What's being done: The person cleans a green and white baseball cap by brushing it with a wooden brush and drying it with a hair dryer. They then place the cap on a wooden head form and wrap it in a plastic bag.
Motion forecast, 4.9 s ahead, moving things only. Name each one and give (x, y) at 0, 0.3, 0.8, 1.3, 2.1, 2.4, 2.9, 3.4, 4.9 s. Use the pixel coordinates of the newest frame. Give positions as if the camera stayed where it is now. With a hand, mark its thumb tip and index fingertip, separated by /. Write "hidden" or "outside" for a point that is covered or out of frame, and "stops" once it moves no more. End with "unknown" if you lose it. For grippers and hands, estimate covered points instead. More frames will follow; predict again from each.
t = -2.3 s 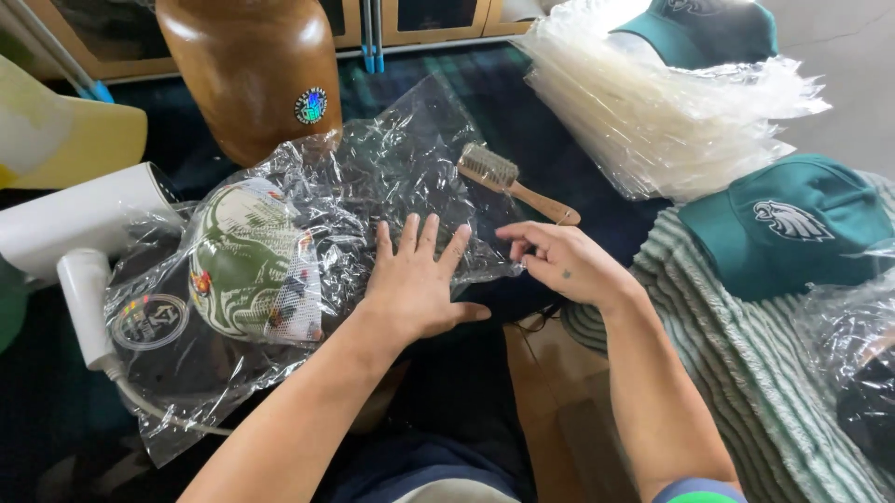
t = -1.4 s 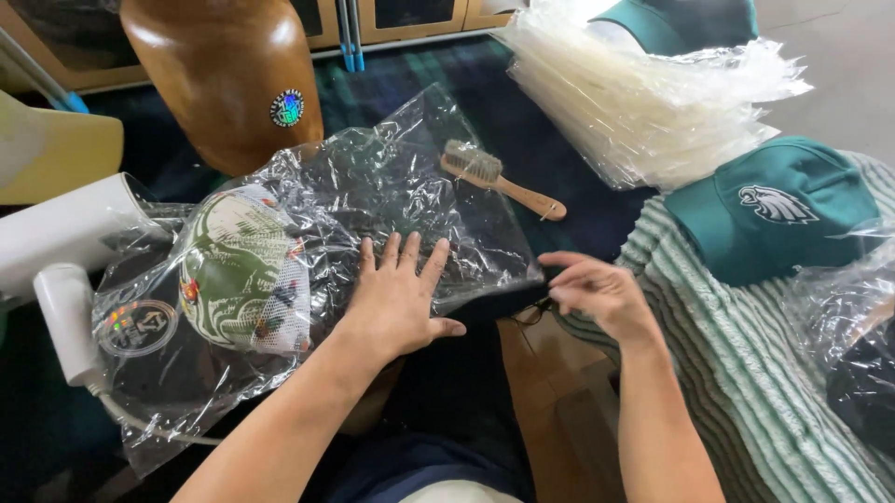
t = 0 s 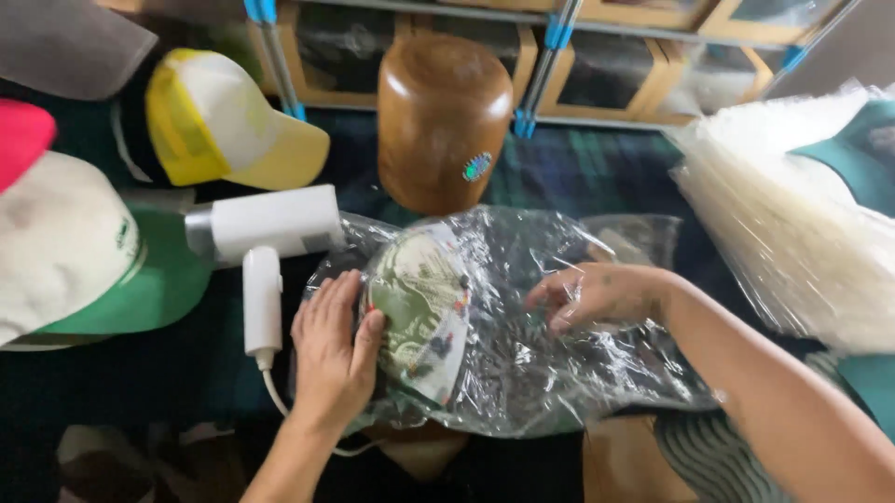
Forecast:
green and white baseball cap: (403, 314) (403, 314) (493, 288) (730, 187) (472, 322) (473, 320) (480, 314) (469, 296) (448, 128)
clear plastic bag: (503, 321) (519, 312) (536, 308) (481, 299) (502, 317) stops
left hand: (380, 316)/(358, 270) (386, 307)/(361, 263) (416, 301)/(380, 270) (411, 295)/(367, 268) (406, 308)/(383, 258) (409, 304)/(391, 264) (408, 300)/(384, 266) (400, 300)/(385, 267) (380, 45)/(402, 49)
right hand: (562, 312)/(531, 291) (587, 240)/(533, 254) (517, 252)/(515, 242) (818, 98)/(780, 114) (512, 300)/(508, 287) (526, 315)/(518, 281) (515, 332)/(499, 300) (542, 220)/(528, 178) (521, 58)/(502, 55)

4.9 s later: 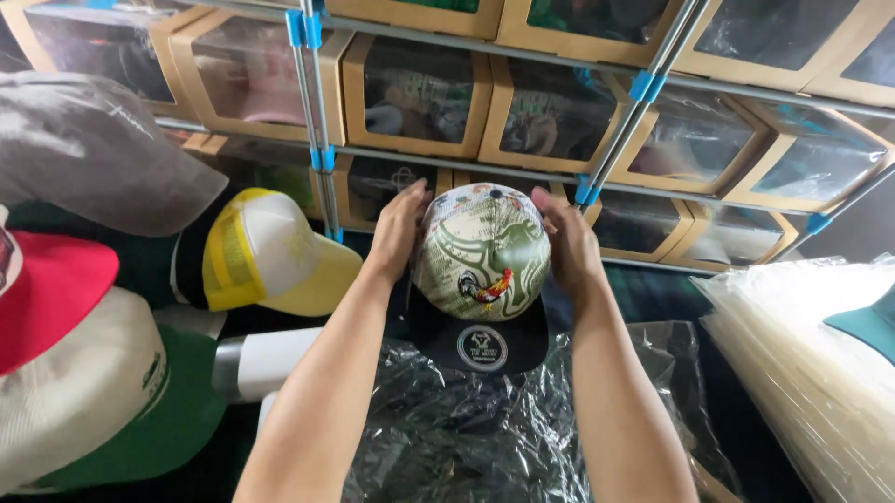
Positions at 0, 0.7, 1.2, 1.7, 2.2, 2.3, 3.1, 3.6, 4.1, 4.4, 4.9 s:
clear plastic bag: (503, 426) (503, 426) (503, 426) (503, 426) (503, 426) (503, 426) outside (539, 502) outside (530, 501) (530, 501)
wooden brush: (692, 464) (692, 464) (692, 464) (692, 464) (692, 464) (692, 464) (692, 464) (692, 464) (692, 464) (693, 451) (680, 444)
left hand: (424, 195)/(443, 195) (422, 303)/(418, 277) (438, 187)/(445, 176) (455, 186)/(461, 198) (456, 372)/(450, 376) (451, 423)/(442, 391) (467, 461)/(437, 393) outside/(421, 469) (633, 460)/(613, 397) (626, 464)/(603, 391) (619, 458)/(597, 390)
right hand: (554, 210)/(535, 201) (525, 311)/(539, 285) (548, 208)/(545, 192) (531, 194)/(500, 214) (552, 341)/(555, 315) (521, 432)/(532, 384) (527, 494)/(541, 424) outside outside outside/(757, 470) outside/(719, 478)

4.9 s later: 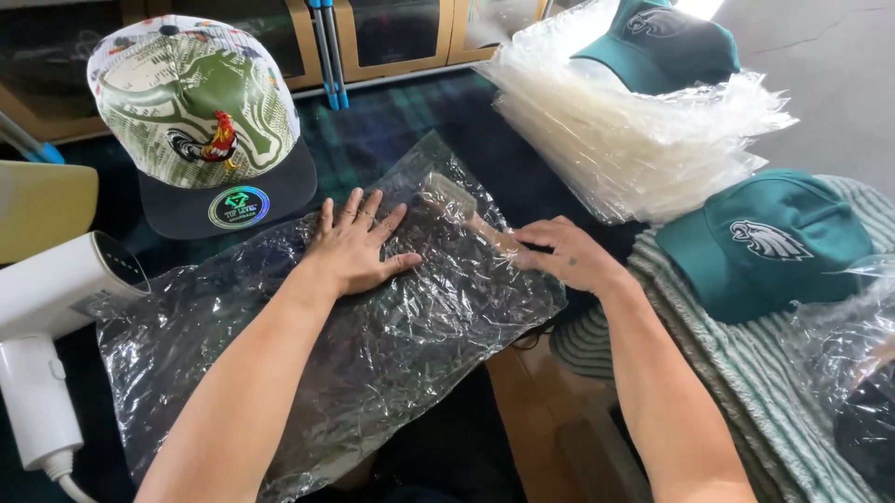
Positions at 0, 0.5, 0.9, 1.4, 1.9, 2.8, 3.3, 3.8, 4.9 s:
clear plastic bag: (357, 321) (357, 321) (378, 303) (366, 311) (377, 314) (376, 312) (373, 324) (370, 331) (407, 388)
wooden brush: (475, 222) (524, 182) stops
left hand: (424, 255)/(402, 210) (428, 254)/(402, 214) (449, 202)/(431, 150) (432, 221)/(424, 200) (436, 195)/(421, 144) (429, 162)/(444, 156) (425, 172)/(435, 172) (436, 174)/(436, 162) (282, 363)/(317, 328)
right hand: (517, 262)/(511, 235) (554, 210)/(554, 200) (571, 279)/(594, 264) (576, 269)/(580, 255) (581, 268)/(579, 264) (583, 278)/(584, 271) (571, 298)/(561, 288) (496, 270)/(512, 229) (515, 365)/(505, 331)

